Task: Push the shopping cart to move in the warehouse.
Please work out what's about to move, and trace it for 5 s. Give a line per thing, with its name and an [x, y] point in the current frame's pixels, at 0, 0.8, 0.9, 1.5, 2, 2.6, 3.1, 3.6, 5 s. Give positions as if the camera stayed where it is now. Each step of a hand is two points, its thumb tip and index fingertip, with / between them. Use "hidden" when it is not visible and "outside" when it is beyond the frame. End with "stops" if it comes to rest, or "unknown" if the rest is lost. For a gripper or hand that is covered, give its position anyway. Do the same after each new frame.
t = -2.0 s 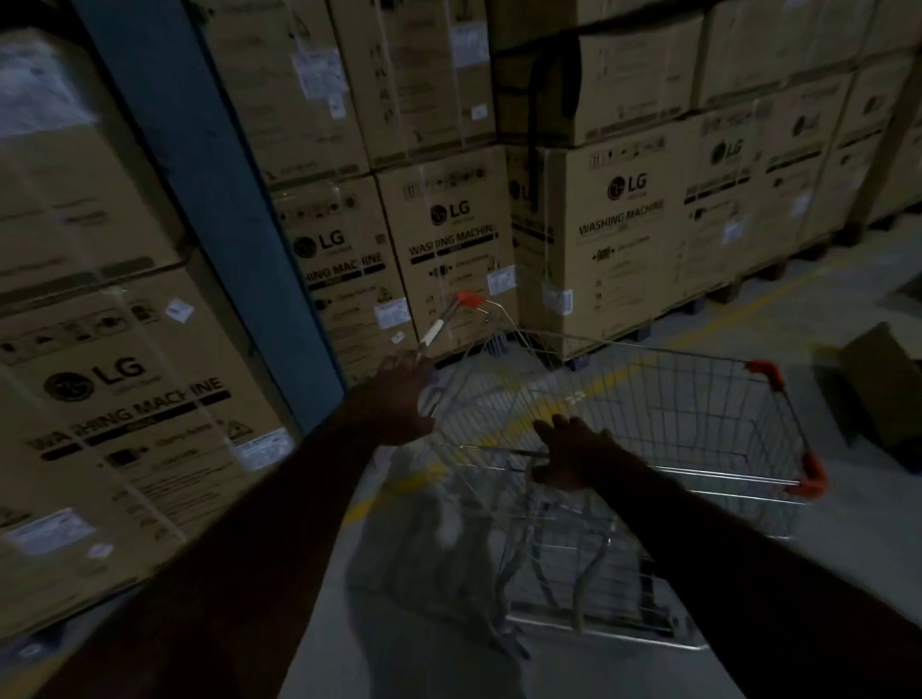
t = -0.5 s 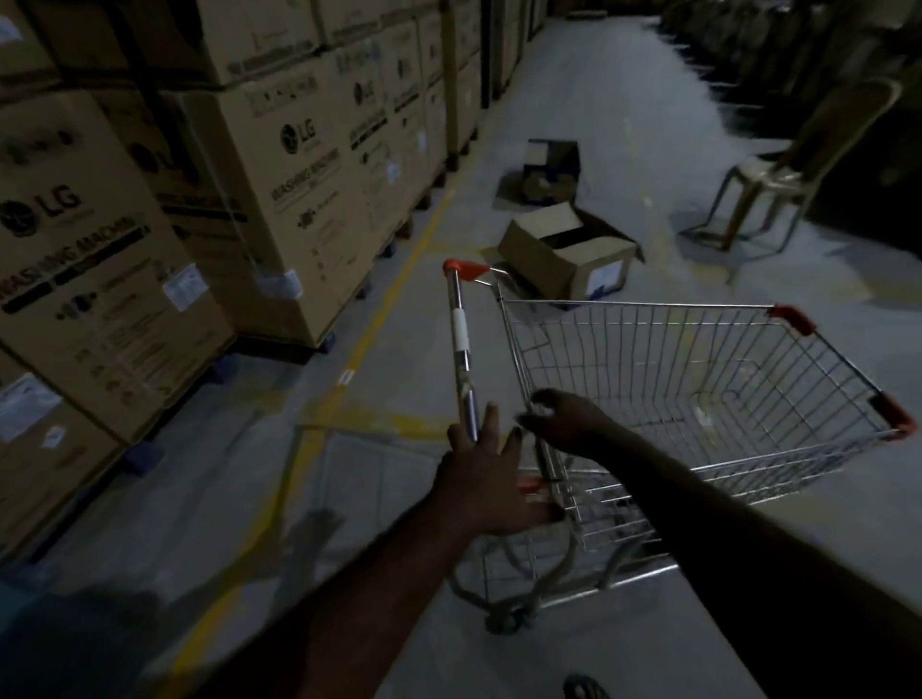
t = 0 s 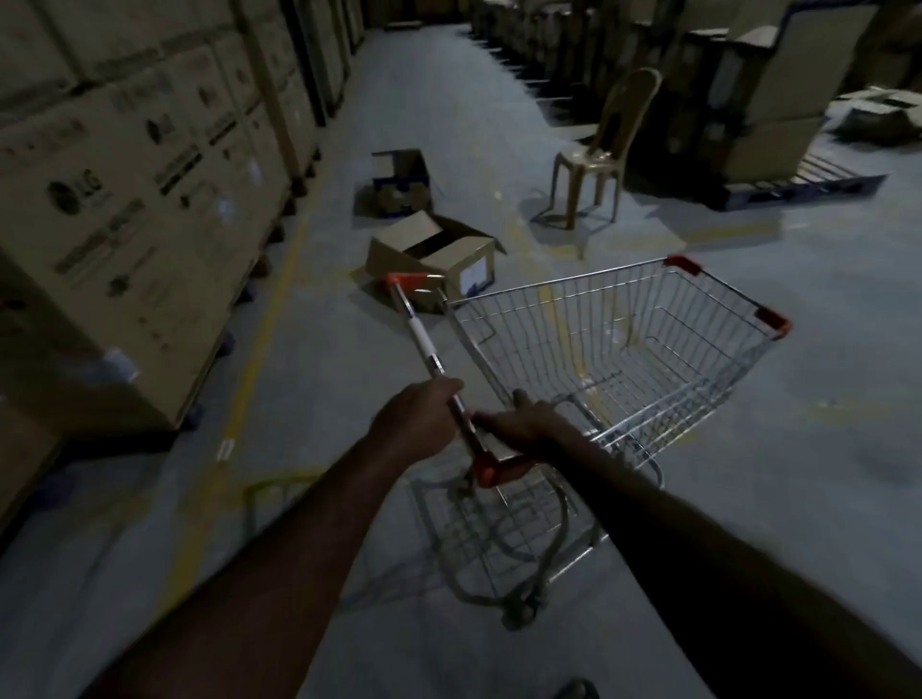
wire shopping cart with red corners: [591, 389] [700, 327] [718, 324] [822, 296] [854, 269] outside outside outside outside
left hand: [449, 412]/[460, 383] [650, 360]/[658, 344] [665, 356]/[674, 343] [735, 289]/[737, 277] [770, 289]/[782, 271] [830, 250]/[855, 235] [894, 223]/[919, 212] outside outside
right hand: [467, 409]/[518, 398] [675, 382]/[721, 411] [693, 380]/[742, 407] [769, 337]/[794, 350] [821, 285]/[843, 319] [890, 252]/[921, 259] outside outside outside

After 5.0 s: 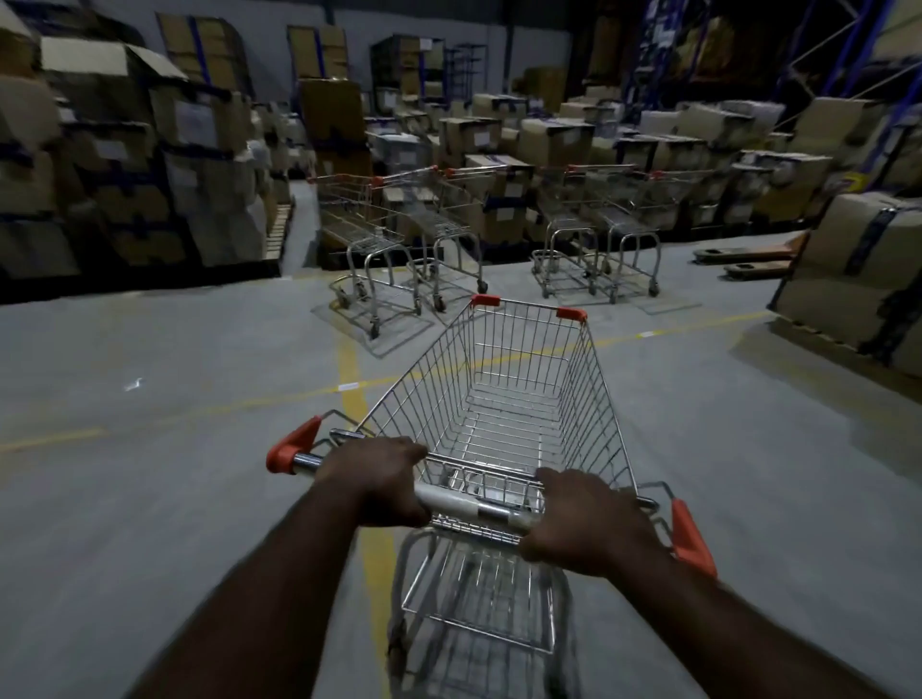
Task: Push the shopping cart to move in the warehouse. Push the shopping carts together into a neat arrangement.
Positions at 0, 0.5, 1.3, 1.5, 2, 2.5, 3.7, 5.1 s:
wire shopping cart with red corners: [497, 440] [487, 350] [493, 276] [498, 261] [508, 233] [512, 217] [524, 191] [482, 192]
left hand: [433, 515]/[432, 453] [415, 356]/[422, 325] [441, 255]/[447, 242] [455, 245]/[460, 231] [482, 219]/[480, 213] [488, 200]/[488, 194] [528, 179]/[518, 179] [427, 144]/[419, 139]
right hand: [512, 548]/[531, 474] [460, 373]/[487, 348] [467, 265]/[486, 256] [479, 252]/[495, 245] [504, 222]/[514, 217] [507, 202]/[515, 200] [543, 178]/[540, 172] [446, 138]/[440, 131]

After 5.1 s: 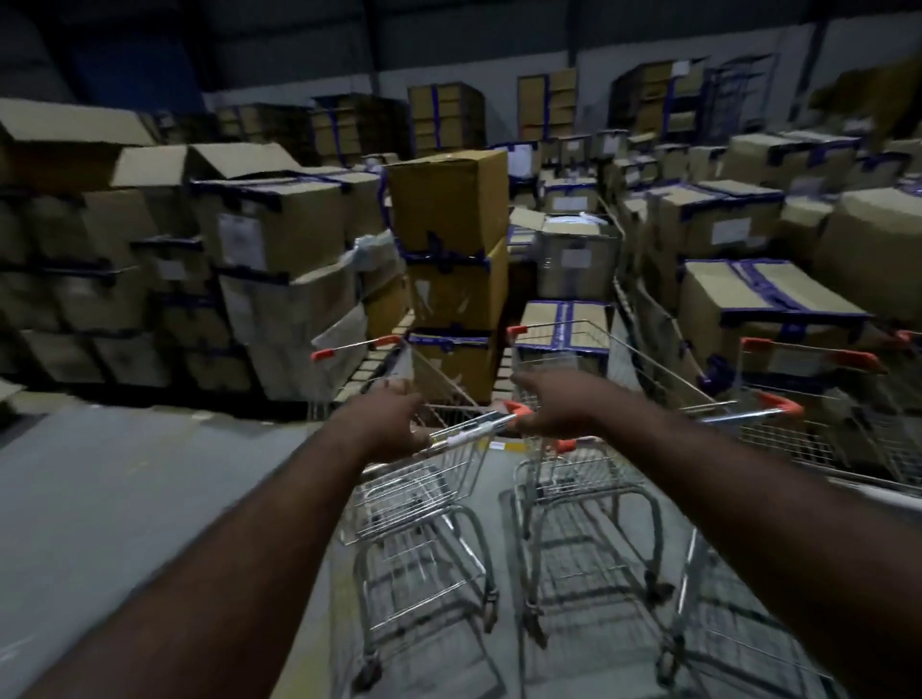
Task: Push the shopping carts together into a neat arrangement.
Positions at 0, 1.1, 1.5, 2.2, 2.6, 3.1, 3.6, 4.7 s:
wire shopping cart with red corners: [411, 461] [403, 461] [403, 457] [415, 476] [409, 496] [391, 531] [375, 568] [353, 612]
left hand: [430, 437]/[421, 398] [364, 495]/[361, 441] [349, 498]/[350, 444] [267, 556]/[286, 505] [218, 602]/[247, 534] outside/[175, 619] outside/[87, 692] outside
right hand: [508, 423]/[510, 373] [405, 441]/[424, 423] [392, 444]/[420, 430] [314, 506]/[379, 505] [256, 566]/[341, 571] outside/[292, 640] outside outside

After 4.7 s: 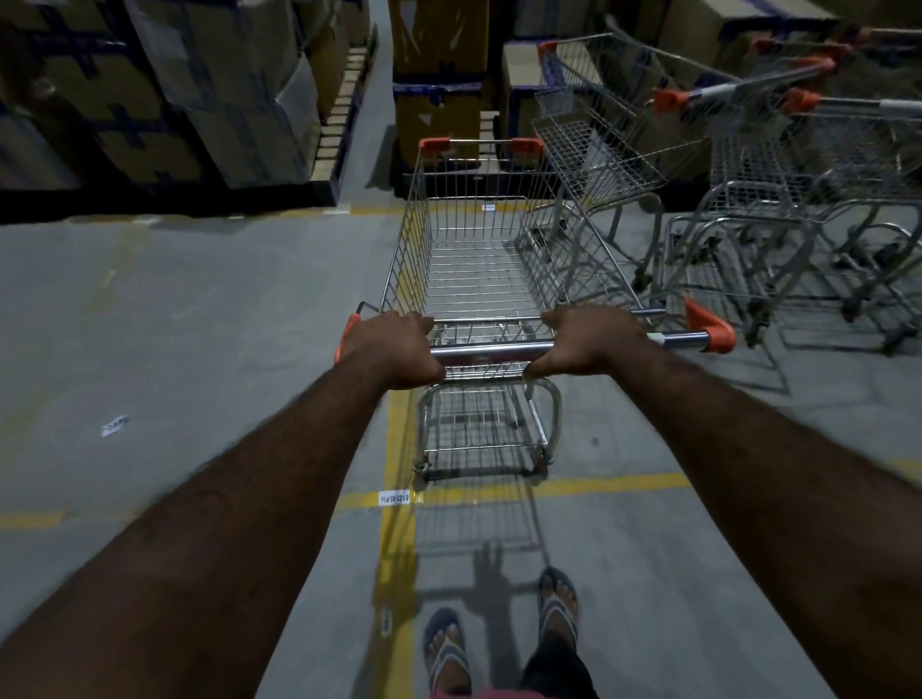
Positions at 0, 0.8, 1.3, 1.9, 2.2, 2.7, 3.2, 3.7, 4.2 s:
wire shopping cart with red corners: [483, 291] [481, 302] [444, 284] stops
wire shopping cart with one red front corner: [612, 144] [612, 144] [612, 144] [612, 144] [612, 144] [612, 144] [612, 144] [613, 151] [588, 140]
left hand: [441, 371]/[429, 319] [420, 387]/[419, 350] [585, 330]/[566, 259] [824, 238]/[825, 151] [832, 155]/[831, 86] [795, 106]/[783, 56] [774, 94]/[751, 66] [725, 120]/[717, 73] [644, 98]/[629, 61]
right hand: [518, 376]/[543, 315] [517, 400]/[544, 344] [617, 332]/[632, 284] [869, 239]/[888, 174] [895, 154]/[919, 98] [837, 93]/[849, 52] [804, 67]/[803, 39] [752, 90]/[748, 67] [674, 87]/[669, 60]

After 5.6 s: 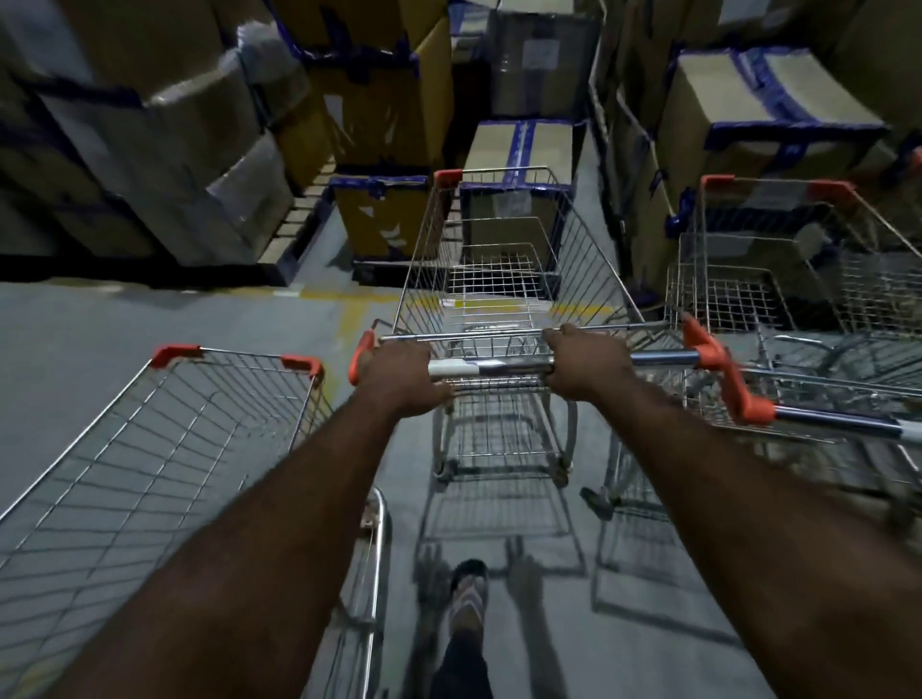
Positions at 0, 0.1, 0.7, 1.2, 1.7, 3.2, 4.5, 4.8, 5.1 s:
wire shopping cart with red corners: [180, 512] [180, 512] [180, 512] [180, 512] [180, 512] [151, 570] [174, 560] stops
wire shopping cart with one red front corner: [504, 310] [498, 314] [501, 338] [505, 376] [522, 422] [502, 537] [498, 579] [494, 572] [490, 577]
left hand: [454, 388]/[426, 373] [445, 406]/[422, 375] [418, 478]/[422, 420] [394, 596]/[409, 530] outside/[370, 663] outside outside outside outside
right hand: [541, 377]/[545, 332] [533, 390]/[537, 343] [524, 482]/[539, 417] [552, 623]/[529, 528] outside/[538, 636] outside outside outside outside

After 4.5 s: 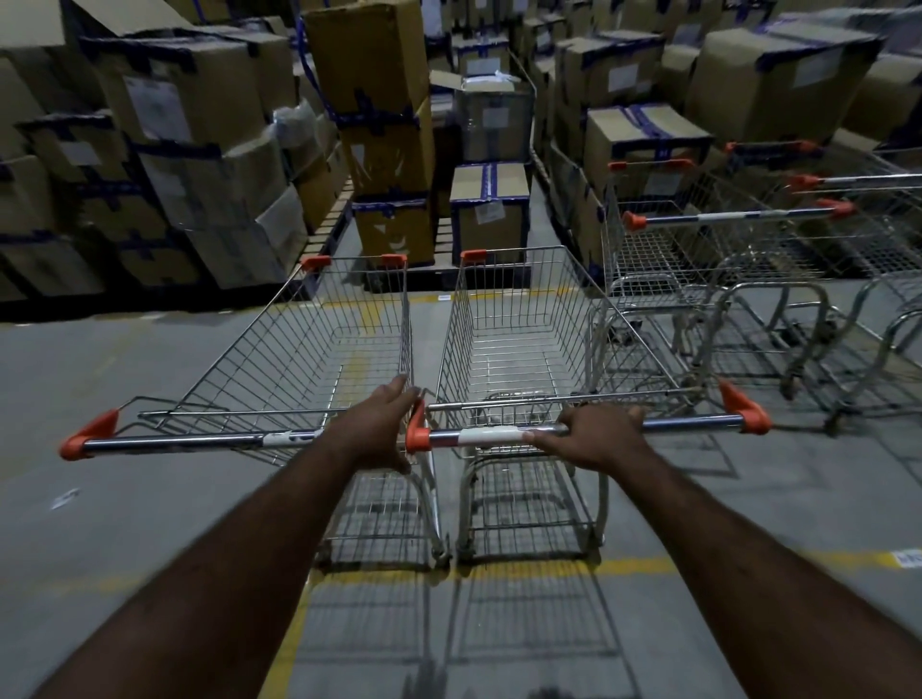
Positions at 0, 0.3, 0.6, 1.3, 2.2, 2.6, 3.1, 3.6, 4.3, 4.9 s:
wire shopping cart with red corners: [324, 382] [328, 381] [329, 381] [329, 383] [312, 385] [291, 372] stops
wire shopping cart with one red front corner: [526, 375] [523, 371] [521, 372] [520, 372] [515, 380] [517, 375] [483, 343] stops
left hand: [406, 471]/[415, 383] [419, 468]/[411, 398] [417, 464]/[410, 398] [412, 470]/[411, 399] [423, 450]/[434, 419] [519, 429]/[519, 389] [705, 338]/[698, 301] [746, 262]/[737, 228] [718, 238]/[705, 216] [684, 232]/[678, 218]
right hand: [524, 431]/[560, 429] [517, 426]/[554, 425] [513, 428]/[549, 426] [507, 430]/[547, 430] [676, 392]/[708, 379] [672, 405]/[677, 393] [725, 355]/[728, 334] [782, 262]/[790, 228] [769, 224]/[762, 195] [772, 222]/[748, 211]

